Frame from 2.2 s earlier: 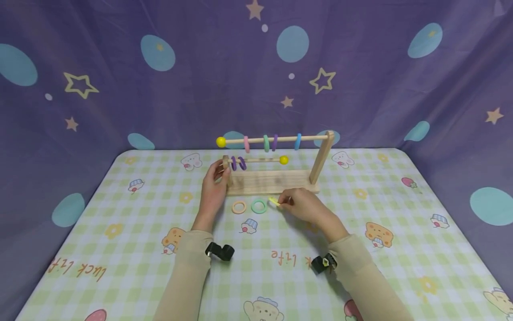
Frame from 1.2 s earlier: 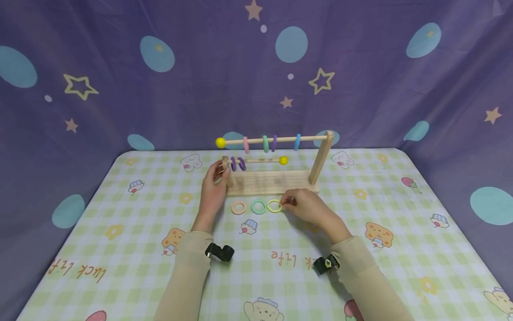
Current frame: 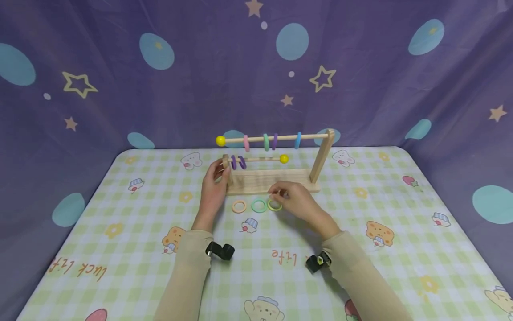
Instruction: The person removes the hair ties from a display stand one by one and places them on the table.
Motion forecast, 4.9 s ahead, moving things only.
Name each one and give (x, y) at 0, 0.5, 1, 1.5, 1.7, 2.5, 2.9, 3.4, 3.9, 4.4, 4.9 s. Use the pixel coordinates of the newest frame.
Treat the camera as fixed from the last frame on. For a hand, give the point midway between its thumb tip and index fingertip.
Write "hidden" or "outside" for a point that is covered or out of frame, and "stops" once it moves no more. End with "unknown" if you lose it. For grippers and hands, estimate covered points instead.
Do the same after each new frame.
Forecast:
purple hair tie: (242, 162) (242, 162) (242, 162) (242, 162) (242, 162) (242, 162) (240, 161) (241, 162) (247, 161) (253, 160) (260, 159)
right hand: (264, 195) (255, 190) (250, 182) (247, 175) (245, 174) (238, 168) (235, 167) (236, 168) (241, 168) (248, 167) (254, 166)

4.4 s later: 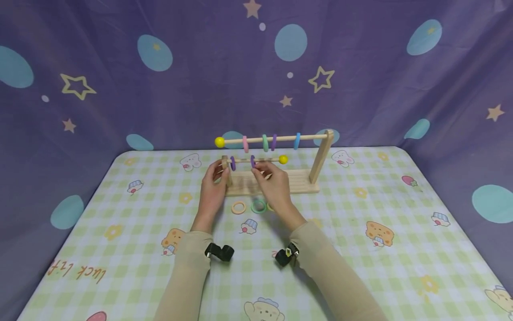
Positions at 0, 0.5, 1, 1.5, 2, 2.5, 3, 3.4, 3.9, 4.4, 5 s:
purple hair tie: (252, 161) (259, 160) (265, 160) (272, 159) (279, 160) (285, 159) (291, 161) (289, 167) (289, 173) (290, 180) (291, 187)
right hand: (247, 168) (253, 167) (259, 166) (266, 166) (273, 167) (279, 166) (284, 167) (285, 173) (286, 179) (287, 186) (290, 195)

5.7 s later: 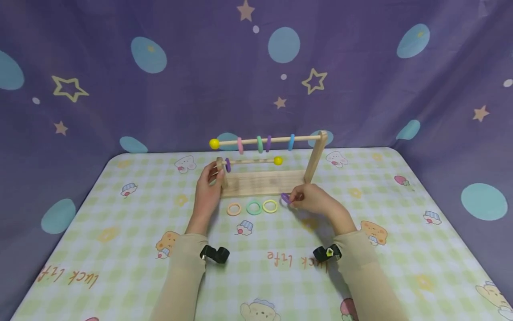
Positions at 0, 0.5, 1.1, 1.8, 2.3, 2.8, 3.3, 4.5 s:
right hand: (285, 205) (284, 207) (281, 198) (271, 190) (260, 182) (243, 174) (233, 171) (221, 170)

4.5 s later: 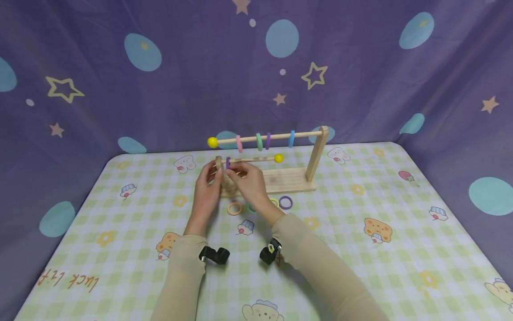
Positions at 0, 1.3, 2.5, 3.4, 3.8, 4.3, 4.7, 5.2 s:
purple hair tie: (228, 163) (244, 161) (265, 159) (276, 158) (279, 158) (284, 162) (289, 169) (297, 180)
right hand: (221, 169) (239, 168) (259, 166) (268, 164) (272, 164) (278, 168) (285, 175) (294, 186)

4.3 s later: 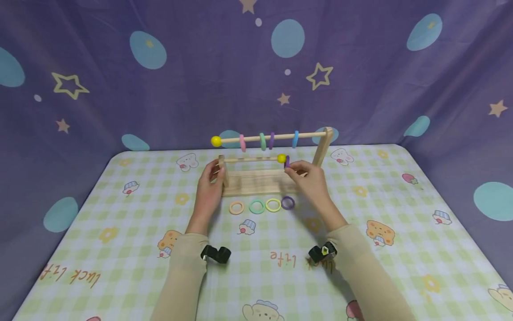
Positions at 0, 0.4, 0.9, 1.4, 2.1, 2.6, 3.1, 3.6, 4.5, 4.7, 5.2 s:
purple hair tie: (287, 162) (292, 170) (300, 181) (303, 198) (299, 204) stops
right hand: (281, 168) (288, 175) (297, 186) (303, 204) (288, 177) (291, 169) (303, 167) (319, 163) (312, 159) stops

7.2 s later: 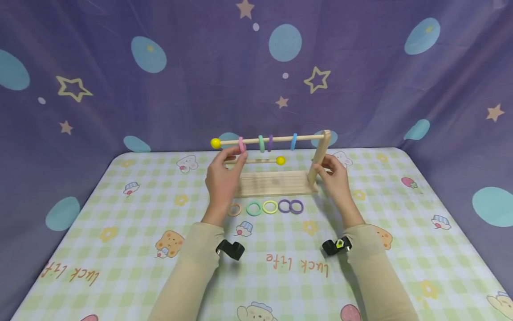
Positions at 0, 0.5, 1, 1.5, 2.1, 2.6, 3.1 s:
pink hair tie: (242, 145) (239, 144) (227, 144) (217, 143) (214, 143) (208, 143) (213, 157)
left hand: (238, 150) (234, 149) (222, 148) (213, 149) (207, 148) (203, 150) (208, 162)

